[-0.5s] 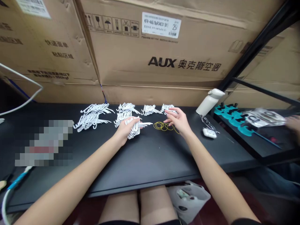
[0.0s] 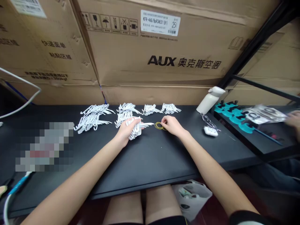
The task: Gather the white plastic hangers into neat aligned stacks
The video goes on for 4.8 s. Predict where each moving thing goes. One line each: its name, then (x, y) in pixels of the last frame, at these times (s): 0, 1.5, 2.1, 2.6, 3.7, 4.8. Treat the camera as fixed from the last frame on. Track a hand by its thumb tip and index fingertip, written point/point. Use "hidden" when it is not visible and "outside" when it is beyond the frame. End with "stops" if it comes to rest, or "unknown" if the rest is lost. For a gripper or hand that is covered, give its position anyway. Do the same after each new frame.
bundle of white plastic hangers: (135, 129) (141, 130) (135, 126) (134, 127) (142, 135) (138, 129)
single yellow rubber band: (161, 124) hidden (143, 129) (143, 127) (149, 132) (144, 128)
left hand: (142, 119)/(141, 120) (147, 122)/(145, 120) (137, 115)/(134, 117) (135, 115)/(133, 117) (148, 123)/(148, 126) (141, 117)/(138, 120)
right hand: (162, 123)/(162, 125) (145, 136)/(146, 126) (144, 133)/(147, 133) (146, 133)/(146, 131) (152, 129)/(154, 129) (147, 132)/(146, 132)

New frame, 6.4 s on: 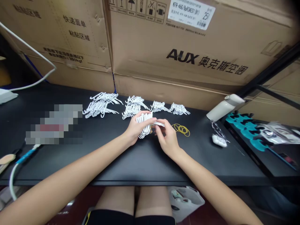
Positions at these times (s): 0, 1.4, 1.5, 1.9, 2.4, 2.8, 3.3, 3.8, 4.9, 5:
bundle of white plastic hangers: (145, 124) (143, 123) (143, 123) (140, 122) (140, 124) (145, 127) (146, 128) (149, 135) (151, 127) (152, 129)
single yellow rubber band: (153, 126) (150, 125) (150, 125) (147, 121) (147, 125) (153, 125) (158, 132) (163, 125) stops
left hand: (157, 119)/(151, 114) (152, 116)/(145, 111) (150, 116)/(144, 112) (145, 113)/(140, 112) (145, 114)/(140, 113) (150, 117)/(146, 116) (154, 121)/(150, 117) (161, 131)/(160, 126) (163, 130)/(157, 119) (163, 133)/(158, 121)
right hand: (157, 127)/(154, 123) (153, 133)/(151, 132) (152, 133)/(151, 131) (151, 127)/(150, 126) (150, 134)/(147, 135) (157, 126)/(156, 126) (164, 124)/(164, 122) (167, 120)/(168, 122) (166, 120)/(179, 104) (167, 119)/(182, 105)

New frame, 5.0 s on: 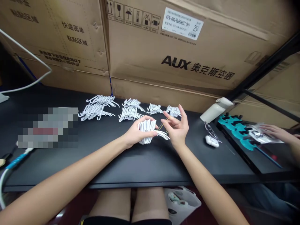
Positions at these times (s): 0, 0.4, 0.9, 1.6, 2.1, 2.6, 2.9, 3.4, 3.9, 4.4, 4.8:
bundle of white plastic hangers: (148, 131) (151, 132) (154, 134) (156, 136) (153, 133) (153, 133) (156, 131) (155, 131) (152, 131) stops
single yellow rubber band: (160, 127) hidden hidden hidden hidden hidden hidden hidden (153, 137) (150, 137) (149, 139)
left hand: (159, 135)/(154, 123) (157, 141)/(155, 122) (157, 145)/(154, 124) (160, 146)/(157, 130) (157, 130)/(156, 127) (156, 128)/(154, 127) (155, 127)/(150, 129) (150, 127)/(149, 131) stops
right hand: (163, 121)/(176, 107) (149, 138)/(154, 131) (148, 138)/(146, 128) (155, 133)/(149, 128) (155, 127)/(153, 124) (155, 125)/(154, 126) (158, 124)/(157, 123) (152, 127)/(155, 125) (155, 124)/(156, 127) (155, 126)/(156, 128) (155, 127)/(154, 129)

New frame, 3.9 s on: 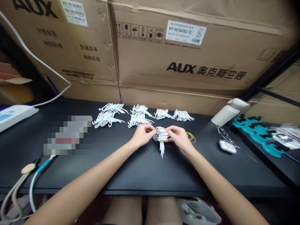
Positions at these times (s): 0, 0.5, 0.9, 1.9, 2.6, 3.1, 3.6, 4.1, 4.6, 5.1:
bundle of white plastic hangers: (161, 136) (160, 136) (160, 137) (159, 142) (159, 139) (159, 134) (159, 130) (159, 128) (160, 133) (161, 135)
single yellow rubber band: (162, 142) (160, 143) (158, 144) (155, 147) (155, 145) (155, 139) (156, 132) hidden hidden hidden
left hand: (156, 131)/(156, 134) (156, 132)/(156, 133) (156, 132)/(156, 134) (159, 136)/(159, 137) (158, 135)/(158, 136) (158, 132)/(159, 131) (157, 128)/(158, 128) (160, 129)/(158, 127) (159, 131)/(161, 131) (158, 132)/(158, 134)
right hand: (164, 129)/(165, 132) (163, 131)/(165, 133) (164, 131)/(163, 133) (163, 136)/(165, 139) (163, 135)/(166, 137) (163, 140)/(161, 130) (161, 132)/(163, 125) (165, 131)/(163, 127) (163, 132)/(163, 132) (162, 133)/(162, 136)

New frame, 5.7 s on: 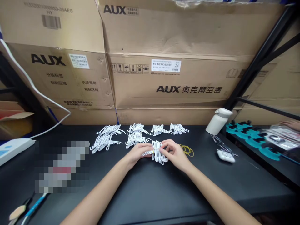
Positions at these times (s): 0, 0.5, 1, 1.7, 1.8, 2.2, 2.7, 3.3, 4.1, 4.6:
bundle of white plastic hangers: (158, 152) (158, 151) (159, 150) (156, 149) (156, 151) (158, 151) (158, 152) (158, 148) (159, 145) (160, 143)
left hand: (156, 148)/(158, 148) (148, 141)/(154, 144) (157, 150)/(155, 146) (156, 146)/(155, 143) (156, 147)/(155, 144) (158, 149)/(156, 145) (157, 150)/(157, 147) (156, 145)/(155, 142) (161, 152)/(160, 147) (160, 149)/(160, 145)
right hand: (160, 150)/(161, 151) (161, 149)/(162, 151) (161, 149)/(163, 151) (163, 142)/(164, 143) (162, 144)/(162, 144) (161, 150)/(161, 148) (160, 152)/(160, 152) (160, 147)/(160, 143) (162, 143)/(160, 141) (162, 144)/(163, 142)

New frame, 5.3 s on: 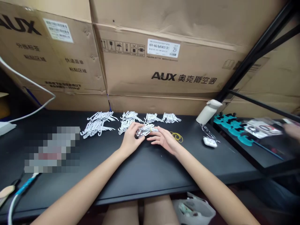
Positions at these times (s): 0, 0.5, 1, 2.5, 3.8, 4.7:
bundle of white plastic hangers: (147, 130) (150, 129) (150, 130) (145, 136) (146, 140) (154, 124)
left hand: (143, 135)/(146, 128) (151, 139)/(146, 124) (149, 133)/(147, 128) (148, 130)/(148, 126) (150, 132)/(150, 132) (142, 124)/(144, 125)
right hand: (157, 127)/(152, 129) (156, 130)/(155, 127) (156, 130)/(155, 126) (152, 135)/(151, 131) (150, 139)/(150, 137) (163, 124)/(163, 124)

